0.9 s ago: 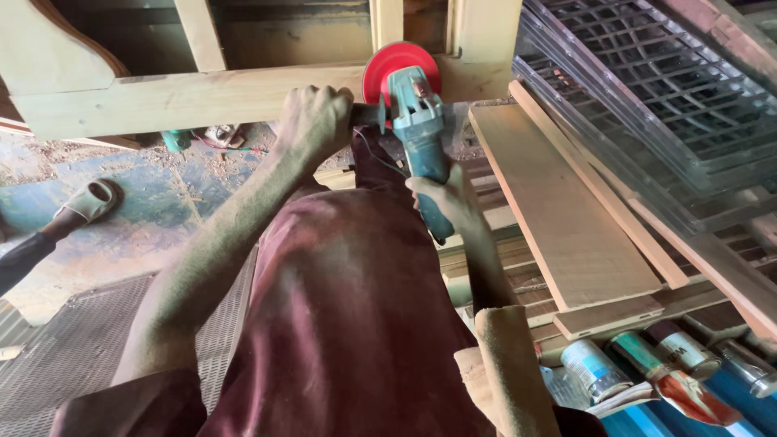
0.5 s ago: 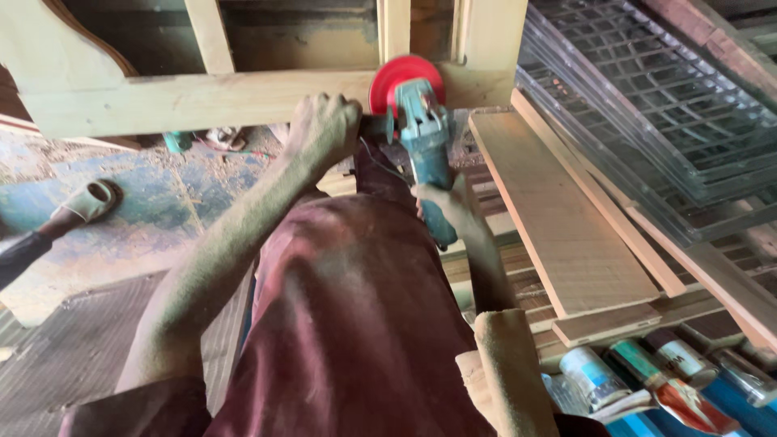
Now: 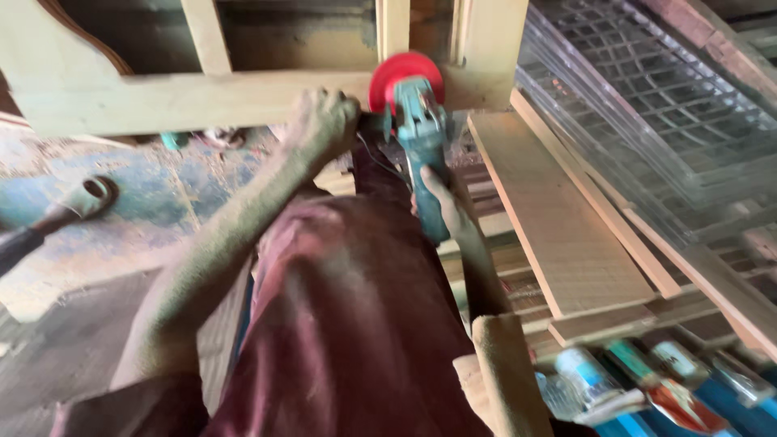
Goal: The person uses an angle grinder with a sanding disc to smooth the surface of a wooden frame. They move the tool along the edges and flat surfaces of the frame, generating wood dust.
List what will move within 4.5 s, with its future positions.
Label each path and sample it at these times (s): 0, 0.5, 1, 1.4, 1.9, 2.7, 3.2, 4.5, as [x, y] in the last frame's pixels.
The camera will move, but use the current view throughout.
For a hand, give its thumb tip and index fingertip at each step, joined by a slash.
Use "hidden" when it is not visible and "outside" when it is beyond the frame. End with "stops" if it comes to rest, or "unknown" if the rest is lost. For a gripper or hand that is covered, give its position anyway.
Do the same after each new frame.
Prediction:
teal angle grinder with red sanding disc: [420, 134] [426, 155] [419, 132] [433, 156] [416, 156] [414, 150] [408, 106] [423, 26]
left hand: [357, 133]/[346, 123] [351, 131]/[348, 128] [353, 133]/[349, 134] [358, 143]/[356, 136] [350, 143]/[336, 135] [354, 138]/[337, 126] [343, 108]/[328, 100] outside
right hand: [427, 173]/[419, 188] [429, 175]/[420, 189] [429, 179]/[420, 198] [434, 185]/[427, 198] [420, 187]/[413, 199] [423, 174]/[413, 186] [417, 150]/[413, 168] [431, 51]/[419, 82]

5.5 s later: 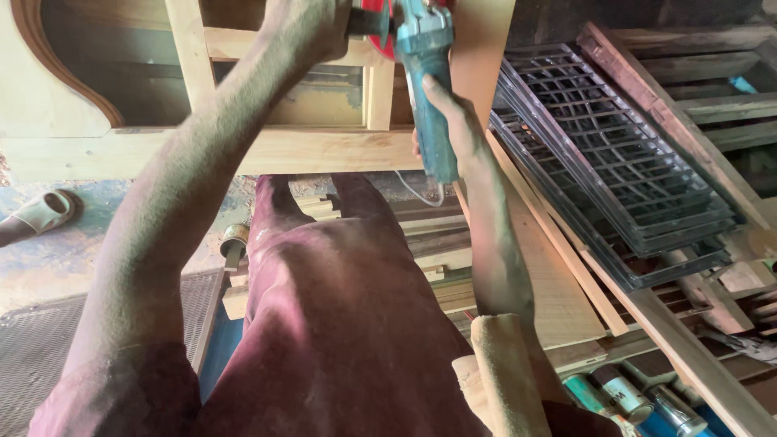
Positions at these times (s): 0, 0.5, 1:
teal angle grinder with red sanding disc: [425, 55] [421, 166] [430, 73]
left hand: [342, 28]/[333, 16] [345, 136]/[341, 137] unknown
right hand: [429, 81]/[416, 107] [425, 189]/[414, 202] [432, 96]/[419, 124]

